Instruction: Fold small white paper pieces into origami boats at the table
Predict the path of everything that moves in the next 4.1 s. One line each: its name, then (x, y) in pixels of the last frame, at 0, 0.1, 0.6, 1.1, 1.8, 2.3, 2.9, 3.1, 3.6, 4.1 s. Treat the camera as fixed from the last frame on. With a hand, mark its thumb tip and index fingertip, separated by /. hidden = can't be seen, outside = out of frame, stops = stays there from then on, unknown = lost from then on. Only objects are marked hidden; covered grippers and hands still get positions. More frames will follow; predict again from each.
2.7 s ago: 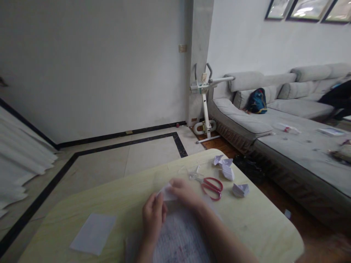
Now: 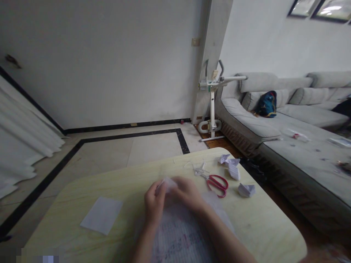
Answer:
left hand: (166, 183)/(167, 183) (166, 183)/(166, 183) (167, 182)/(168, 181) (168, 183)/(169, 187) (168, 184)/(171, 183) (166, 182)/(167, 183) (167, 182)/(169, 186) (166, 182)/(168, 185) (169, 183)/(170, 188) (166, 182)/(166, 191)
right hand: (171, 188)/(170, 185) (169, 192)/(169, 178) (172, 192)/(169, 177) (173, 193)/(169, 177) (173, 186)/(171, 181) (173, 184)/(172, 187) (174, 179)/(176, 187) (175, 179)/(177, 187) (173, 184)/(174, 189) (175, 180)/(177, 191)

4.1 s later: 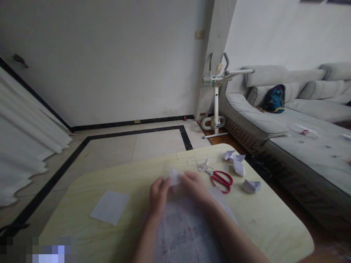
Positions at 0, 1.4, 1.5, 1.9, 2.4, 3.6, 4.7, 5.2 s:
small folded white paper: (174, 178) (178, 186) (178, 186) (177, 184) (177, 184) (178, 177) (176, 179) (178, 176)
left hand: (171, 177)/(171, 185) (177, 183)/(176, 187) (178, 183)/(177, 187) (181, 184)/(180, 184) (179, 182)/(179, 184) (174, 179)/(174, 186) (169, 177)/(171, 186) (177, 184)/(179, 173)

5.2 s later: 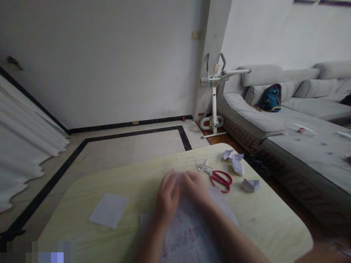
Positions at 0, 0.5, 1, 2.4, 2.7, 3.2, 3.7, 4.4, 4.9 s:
small folded white paper: (178, 177) (178, 177) (181, 177) (181, 184) (182, 184) (178, 178) (181, 178) (179, 185) (179, 182)
left hand: (177, 185)/(179, 174) (176, 185)/(175, 177) (177, 182)/(180, 181) (178, 184)/(181, 189) (178, 184)/(180, 189) (176, 183)/(179, 184) (177, 184)/(180, 185) (176, 183)/(178, 184) (176, 182)/(177, 183)
right hand: (182, 174)/(184, 184) (178, 179)/(177, 182) (180, 175)/(181, 179) (181, 175)/(183, 180) (182, 176)/(183, 180) (176, 180)/(178, 182) (179, 178)/(180, 182) stops

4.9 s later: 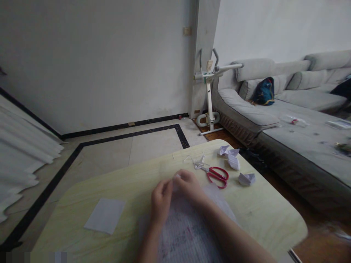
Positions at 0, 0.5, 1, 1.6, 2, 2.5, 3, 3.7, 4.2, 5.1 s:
small folded white paper: (176, 181) (178, 176) (179, 175) (177, 174) (176, 179) (169, 177) (164, 176) (166, 176) (167, 176) (169, 178)
left hand: (172, 182)/(174, 182) (171, 181)/(173, 185) (172, 182)/(173, 187) (172, 182)/(173, 189) (177, 185)/(174, 175) (167, 182)/(169, 175) (164, 180)/(165, 178) (166, 179)/(167, 175) (168, 180)/(167, 174) (169, 182)/(166, 175)
right hand: (175, 177)/(175, 180) (175, 179)/(176, 182) (177, 174)/(177, 176) (177, 173)/(177, 178) (178, 173)/(177, 177) (174, 176)/(171, 175) (174, 178)/(172, 174) (169, 183)/(170, 180) (169, 183)/(169, 179) (173, 183)/(173, 184)

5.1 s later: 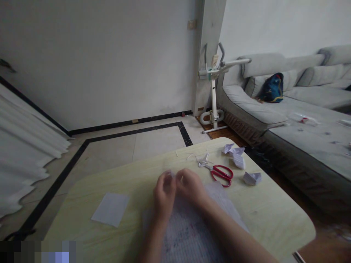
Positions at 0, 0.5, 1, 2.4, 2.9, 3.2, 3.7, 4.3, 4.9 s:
small folded white paper: (173, 175) (176, 176) (175, 178) (176, 179) (176, 177) (175, 180) (176, 181) (176, 183) (172, 176)
left hand: (173, 178)/(169, 172) (175, 180)/(173, 172) (171, 182)/(171, 173) (172, 179)/(174, 176) (170, 179)/(171, 173) (169, 179)/(172, 175) (171, 182)/(176, 176) stops
right hand: (177, 180)/(176, 181) (178, 178)/(179, 178) (179, 182)/(177, 178) (179, 178)/(176, 177) (179, 177)/(176, 175) (180, 178)/(177, 172) (178, 176)/(177, 177) stops

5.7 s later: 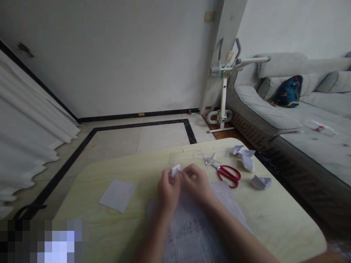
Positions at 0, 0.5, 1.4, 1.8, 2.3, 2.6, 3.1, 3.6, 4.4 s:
left hand: (177, 173)/(174, 171) (176, 175)/(172, 166) (176, 175)/(174, 164) (179, 175)/(176, 164) (175, 172)/(176, 172) (174, 172)/(174, 170) (177, 174)/(177, 177) (177, 175)/(176, 178) (177, 174)/(177, 175)

